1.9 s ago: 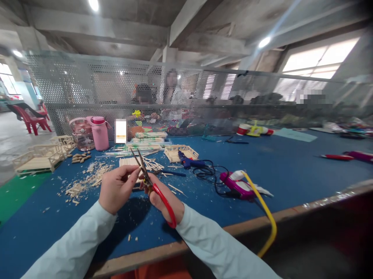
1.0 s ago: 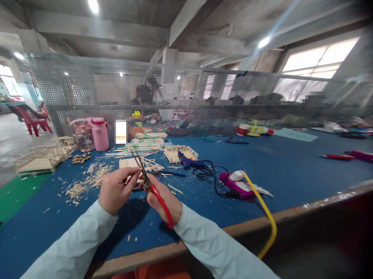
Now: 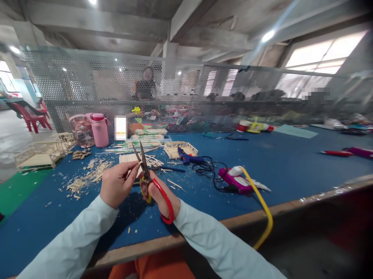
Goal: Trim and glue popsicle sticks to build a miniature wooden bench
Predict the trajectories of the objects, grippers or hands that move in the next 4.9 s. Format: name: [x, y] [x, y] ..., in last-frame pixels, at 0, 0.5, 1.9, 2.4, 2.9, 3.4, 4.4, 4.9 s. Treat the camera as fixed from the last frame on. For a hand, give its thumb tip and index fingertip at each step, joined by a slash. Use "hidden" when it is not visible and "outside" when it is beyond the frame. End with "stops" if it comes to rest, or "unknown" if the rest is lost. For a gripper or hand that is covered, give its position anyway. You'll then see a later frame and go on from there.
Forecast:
red and yellow handled scissors: [150, 183] [151, 182] [183, 183] [196, 183] [199, 183] stops
thin wooden stick: [139, 164] [140, 165] [135, 155] [143, 160] [143, 161] [131, 175] [135, 177] [134, 177]
left hand: [138, 167]/[139, 164] [137, 167]/[141, 164] [130, 166]/[137, 156] [142, 171]/[147, 159] [138, 165]/[140, 157] [121, 178]/[119, 170] [126, 178]/[126, 174] [125, 176]/[127, 178]
right hand: [150, 185]/[137, 177] [150, 189]/[138, 178] [181, 187]/[180, 177] [189, 176]/[183, 171] [145, 164]/[144, 166] [143, 174]/[142, 175] stops

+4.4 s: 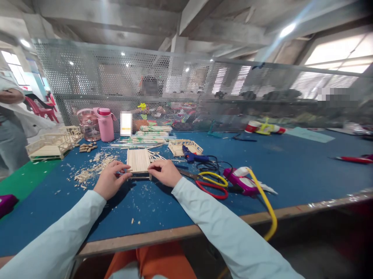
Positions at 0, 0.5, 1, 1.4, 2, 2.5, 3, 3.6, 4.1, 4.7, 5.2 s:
right hand: [149, 171]/[147, 172] [149, 171]/[147, 171] [148, 171]/[148, 170] [148, 170]/[148, 171] [149, 170]/[149, 172] [151, 171]/[149, 172] [155, 174]/[153, 167] [152, 169]/[151, 173] stops

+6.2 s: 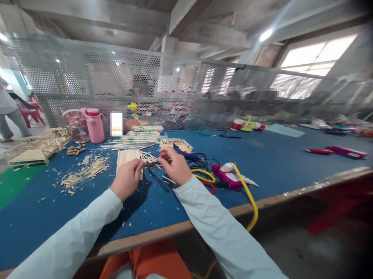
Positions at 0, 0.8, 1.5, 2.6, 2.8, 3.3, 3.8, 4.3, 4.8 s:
red and yellow handled scissors: [201, 178] [170, 161] [157, 153] [136, 179] stops
thin wooden stick: [148, 162] [139, 159] [136, 161] [111, 161] [111, 162] stops
left hand: [144, 162]/[145, 168] [139, 162]/[142, 160] [136, 160]/[130, 152] [126, 150]/[125, 168] [125, 151]/[125, 168] [128, 153]/[126, 169] stops
right hand: [161, 160]/[159, 157] [160, 162]/[162, 156] [144, 154]/[150, 148] [130, 179]/[125, 170] [130, 179]/[124, 169] [130, 182]/[123, 169] [137, 183]/[123, 170] [135, 178]/[127, 179] [137, 180]/[125, 172]

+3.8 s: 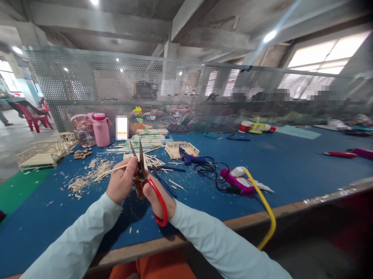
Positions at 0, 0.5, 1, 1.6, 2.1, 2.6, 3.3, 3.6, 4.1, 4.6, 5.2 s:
red and yellow handled scissors: [145, 181] [145, 182] [145, 182] [147, 181] [147, 181] [148, 181] [147, 182] [147, 183] [160, 168] [152, 174] [152, 175]
thin wooden stick: [119, 167] [119, 168] [119, 168] [119, 166] [119, 167] [119, 168] [120, 169] [119, 168] [132, 152] [134, 162] [136, 167]
left hand: [135, 157]/[133, 173] [135, 157]/[133, 173] [135, 157]/[133, 174] [133, 154]/[130, 173] [132, 156]/[131, 174] [134, 158]/[132, 174] [136, 159]/[134, 175] [134, 157]/[133, 173] [132, 157]/[129, 155] [136, 162]/[139, 162] [136, 165]/[140, 166]
right hand: [144, 187]/[130, 173] [143, 182]/[133, 183] [144, 184]/[131, 176] [144, 185]/[132, 173] [147, 187]/[130, 171] [145, 188]/[129, 172] [138, 185]/[130, 175] [142, 188]/[138, 187] [156, 174]/[151, 170] [152, 177]/[147, 174] [155, 180]/[146, 175]

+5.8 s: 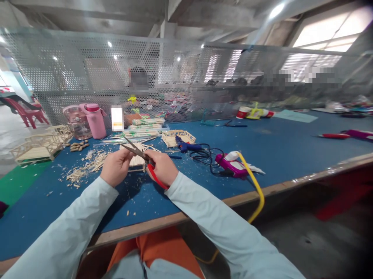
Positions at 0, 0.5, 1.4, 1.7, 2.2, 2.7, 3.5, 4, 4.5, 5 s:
red and yellow handled scissors: [148, 162] [147, 162] [154, 151] [152, 155] [145, 158] [146, 159] [158, 152] [197, 170] [202, 170] [202, 170]
thin wooden stick: [132, 155] [131, 155] [134, 149] [137, 150] [133, 155] [133, 155] [129, 146] [132, 157] [137, 158] [134, 164]
left hand: [132, 154]/[136, 156] [131, 153]/[135, 154] [133, 148]/[140, 151] [135, 148]/[138, 147] [133, 150]/[136, 154] [134, 151]/[135, 158] [127, 147]/[134, 146] [131, 161]/[137, 152] [131, 162]/[135, 152] [112, 156]/[117, 156]
right hand: [149, 166]/[143, 161] [150, 167]/[144, 164] [148, 154]/[146, 151] [140, 158]/[144, 151] [133, 173]/[140, 151] [133, 174]/[138, 154] [150, 157]/[155, 148] [199, 171]/[193, 166] [141, 160]/[140, 160] [144, 160]/[144, 163]

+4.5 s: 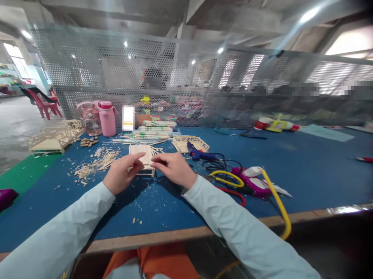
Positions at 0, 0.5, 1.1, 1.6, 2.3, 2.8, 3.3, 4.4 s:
thin wooden stick: [147, 163] [143, 167] [141, 167] [142, 167] [141, 168] [144, 168] [145, 168] [138, 169]
left hand: [141, 166]/[146, 156] [121, 157]/[126, 157] [131, 167]/[133, 168] [132, 167]/[132, 169] [132, 167]/[131, 168] [141, 168]/[139, 169] [141, 168]/[140, 168] [131, 167]/[131, 168]

